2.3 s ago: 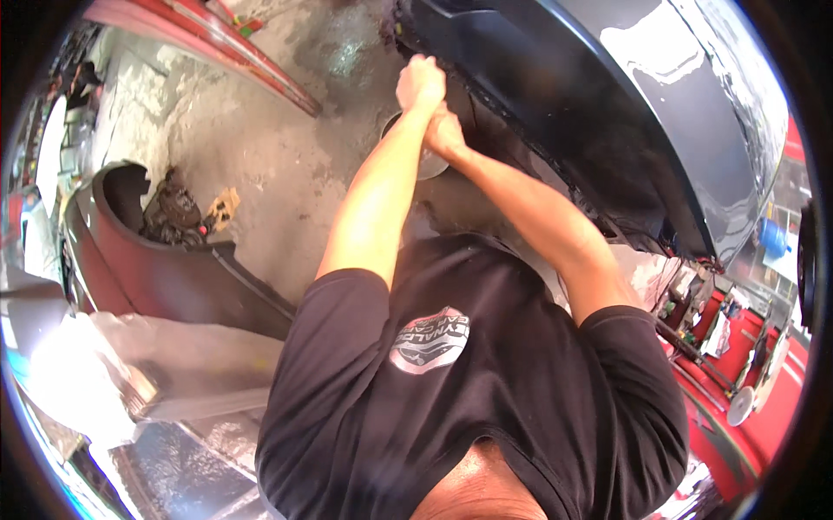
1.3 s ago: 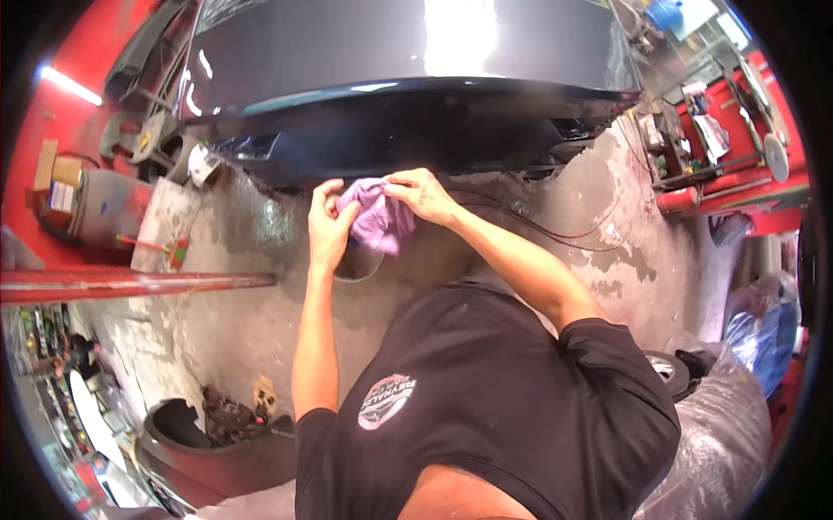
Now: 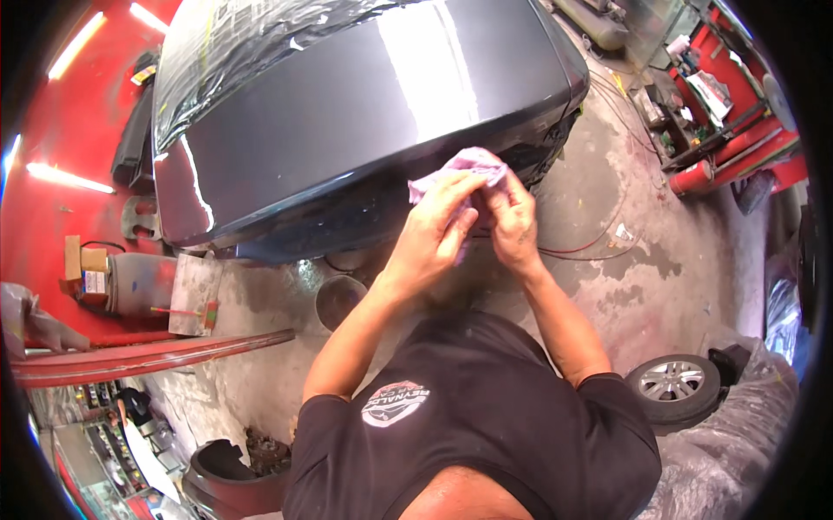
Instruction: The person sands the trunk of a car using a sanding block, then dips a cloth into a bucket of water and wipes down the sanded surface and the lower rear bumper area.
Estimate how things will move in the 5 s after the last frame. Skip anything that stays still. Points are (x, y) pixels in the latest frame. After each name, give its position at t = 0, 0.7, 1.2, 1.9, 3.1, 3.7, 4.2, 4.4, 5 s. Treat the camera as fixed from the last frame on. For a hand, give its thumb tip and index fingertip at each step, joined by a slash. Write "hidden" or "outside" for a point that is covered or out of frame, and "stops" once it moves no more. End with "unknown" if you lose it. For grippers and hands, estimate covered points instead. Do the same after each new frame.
purple cloth: (461, 174) (281, 161) (545, 66) (522, 36) (524, 19) (557, 47) (553, 114) (566, 88) (574, 110)
left hand: (470, 214)/(479, 183) (377, 303)/(378, 290) (332, 342)/(336, 345) (373, 352)/(375, 352) (363, 325)/(364, 331) (361, 295)/(360, 298) (362, 304)/(361, 307) (354, 288)/(353, 290) (368, 288)/(367, 290)
right hand: (493, 181)/(476, 159) (290, 205)/(289, 186) (519, 63)/(520, 53) (502, 21)/(504, 27) (517, 4)/(521, 3) (541, 31)/(549, 28) (547, 101)/(578, 97) (561, 76)/(565, 68) (553, 111)/(574, 98)

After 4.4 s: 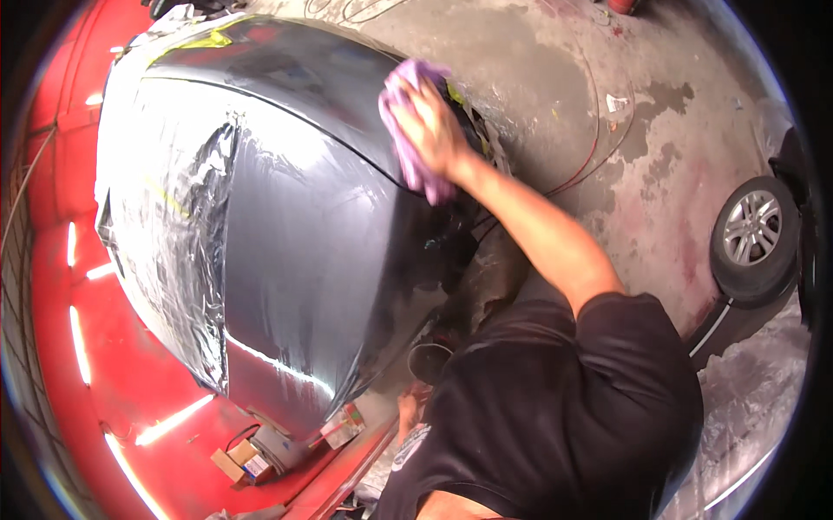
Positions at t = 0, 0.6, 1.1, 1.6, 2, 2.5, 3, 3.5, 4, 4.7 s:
purple cloth: (414, 127) (457, 98) (470, 94) (436, 76) (430, 154) (441, 127) (470, 197) (423, 246) (366, 244) (292, 287)
left hand: (420, 384)/(422, 381) (428, 383)/(430, 379) (418, 378)/(422, 375) (419, 379)/(420, 376) (420, 376)/(419, 371) (442, 392)/(439, 384) (421, 371)/(421, 364) (422, 381)/(422, 374) (428, 403)/(429, 392) (329, 268)/(297, 249)
right hand: (395, 123)/(390, 102) (439, 122)/(443, 89) (469, 122)/(463, 118) (425, 129)/(418, 105) (439, 157)/(430, 154) (435, 126)/(423, 134) (480, 191)/(469, 181) (427, 265)/(415, 254) (354, 281)/(334, 258) (465, 281)/(459, 274)

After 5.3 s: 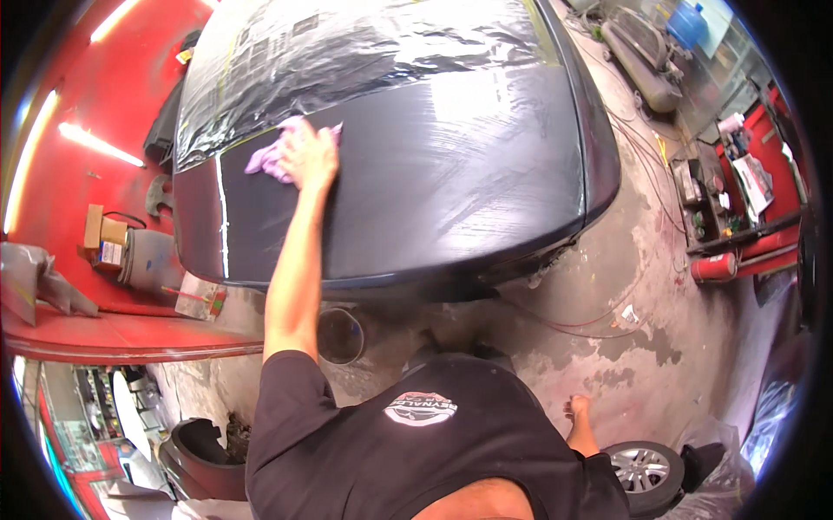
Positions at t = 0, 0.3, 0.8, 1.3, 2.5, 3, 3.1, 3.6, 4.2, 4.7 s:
purple cloth: (289, 153) (509, 91) (490, 97) (569, 146) (395, 240) (305, 203) (396, 155) (244, 149) (203, 183) (187, 172)
left hand: (334, 129)/(306, 115) (538, 119)/(531, 86) (521, 116)/(512, 83) (593, 181)/(593, 142) (427, 250)/(405, 222) (354, 192)/(327, 171) (446, 176)/(429, 140) (262, 150)/(248, 130) (218, 174)/(210, 168) (189, 161)/(180, 162)
right hand: (571, 390)/(567, 393) (550, 344)/(547, 345) (565, 365)/(561, 366) (544, 371)/(541, 375) (548, 333)/(546, 333) (551, 329)/(549, 332) (545, 336)/(543, 339) (503, 345)/(501, 344) (474, 342)/(476, 342) unknown

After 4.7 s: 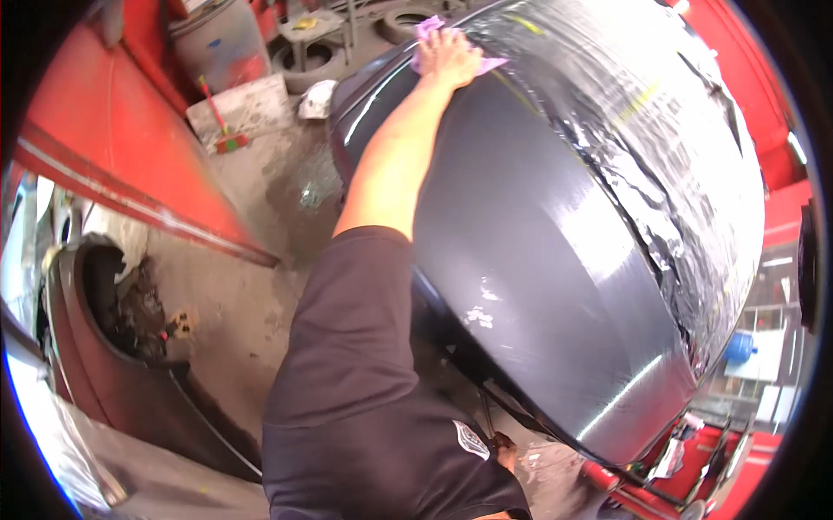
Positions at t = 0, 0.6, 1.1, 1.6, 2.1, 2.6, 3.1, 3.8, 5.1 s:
purple cloth: (445, 49) (349, 118) (546, 354) (339, 144) (488, 371) (581, 438) (478, 230) (603, 358) (357, 122)
left hand: (471, 50)/(450, 29) (372, 121)/(361, 112) (533, 389)/(557, 365) (340, 144)/(342, 134) (507, 377)/(481, 350) (584, 422)/(602, 395) (494, 252)/(495, 224) (601, 383)/(617, 370) (395, 111)/(375, 88)

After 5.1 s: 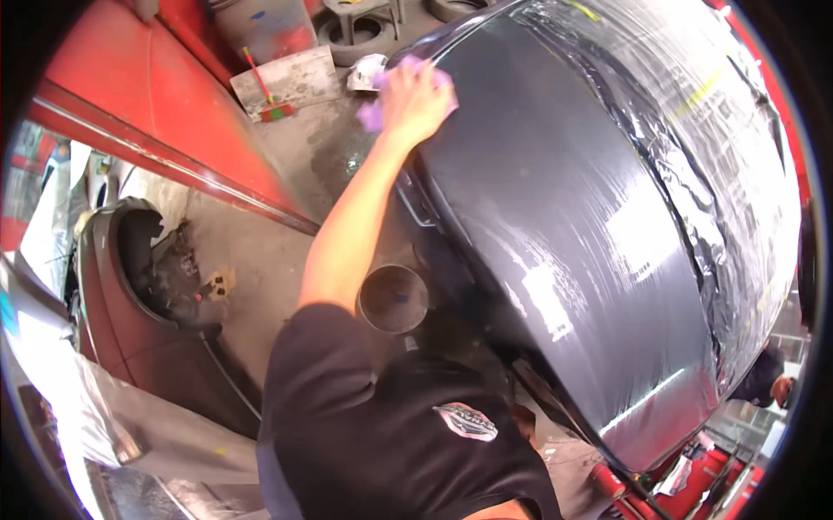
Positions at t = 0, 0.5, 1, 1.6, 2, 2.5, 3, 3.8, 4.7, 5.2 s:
purple cloth: (406, 94) (450, 30) (461, 32) (675, 313) (635, 372) (500, 234) (464, 243) (398, 162) (439, 209) (396, 139)
left hand: (445, 84)/(424, 60) (494, 32)/(481, 10) (513, 36)/(495, 15) (673, 370)/(691, 343) (627, 398)/(650, 383) (534, 255)/(522, 231) (483, 262)/(475, 227) (428, 187)/(410, 170) (477, 220)/(478, 201) (402, 162)/(407, 143)
right hand: (525, 402)/(523, 397) (518, 411)/(517, 404) (516, 419)/(513, 414) (504, 435)/(503, 430) (497, 436)/(494, 434) (514, 431)/(510, 426) (532, 443)/(531, 438) (531, 416)/(531, 407) (529, 417)/(527, 414) (527, 412)/(528, 402)

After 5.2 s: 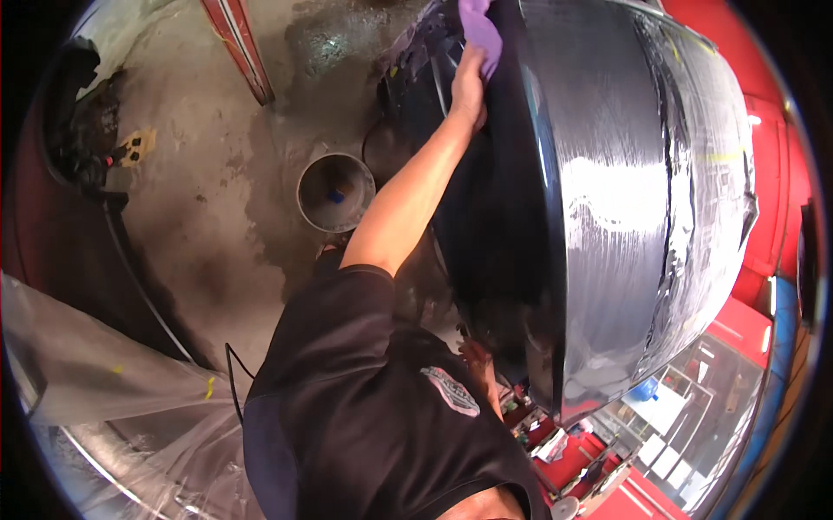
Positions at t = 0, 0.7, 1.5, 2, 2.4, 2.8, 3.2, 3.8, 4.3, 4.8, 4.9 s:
purple cloth: (479, 32) (457, 83) (453, 152) (452, 276) (406, 137) (452, 141) (486, 299) (447, 274) (487, 305) (507, 371) (514, 385)
left hand: (477, 55)/(480, 42) (464, 100)/(467, 85) (472, 184)/(468, 168) (463, 286)/(463, 274) (421, 146)/(417, 141) (478, 161)/(477, 132) (508, 331)/(513, 312) (466, 293)/(464, 280) (507, 315)/(514, 297) (501, 376)/(514, 372) (501, 376)/(512, 381)
right hand: (466, 349)/(465, 339) (464, 352)/(460, 343) (469, 373)/(468, 361) (453, 404)/(451, 397) (456, 382)/(454, 374) (450, 373)/(449, 362) (455, 374)/(455, 363) (432, 433)/(429, 429) (436, 413)/(435, 405) (396, 428)/(394, 422) (364, 418)/(362, 413)

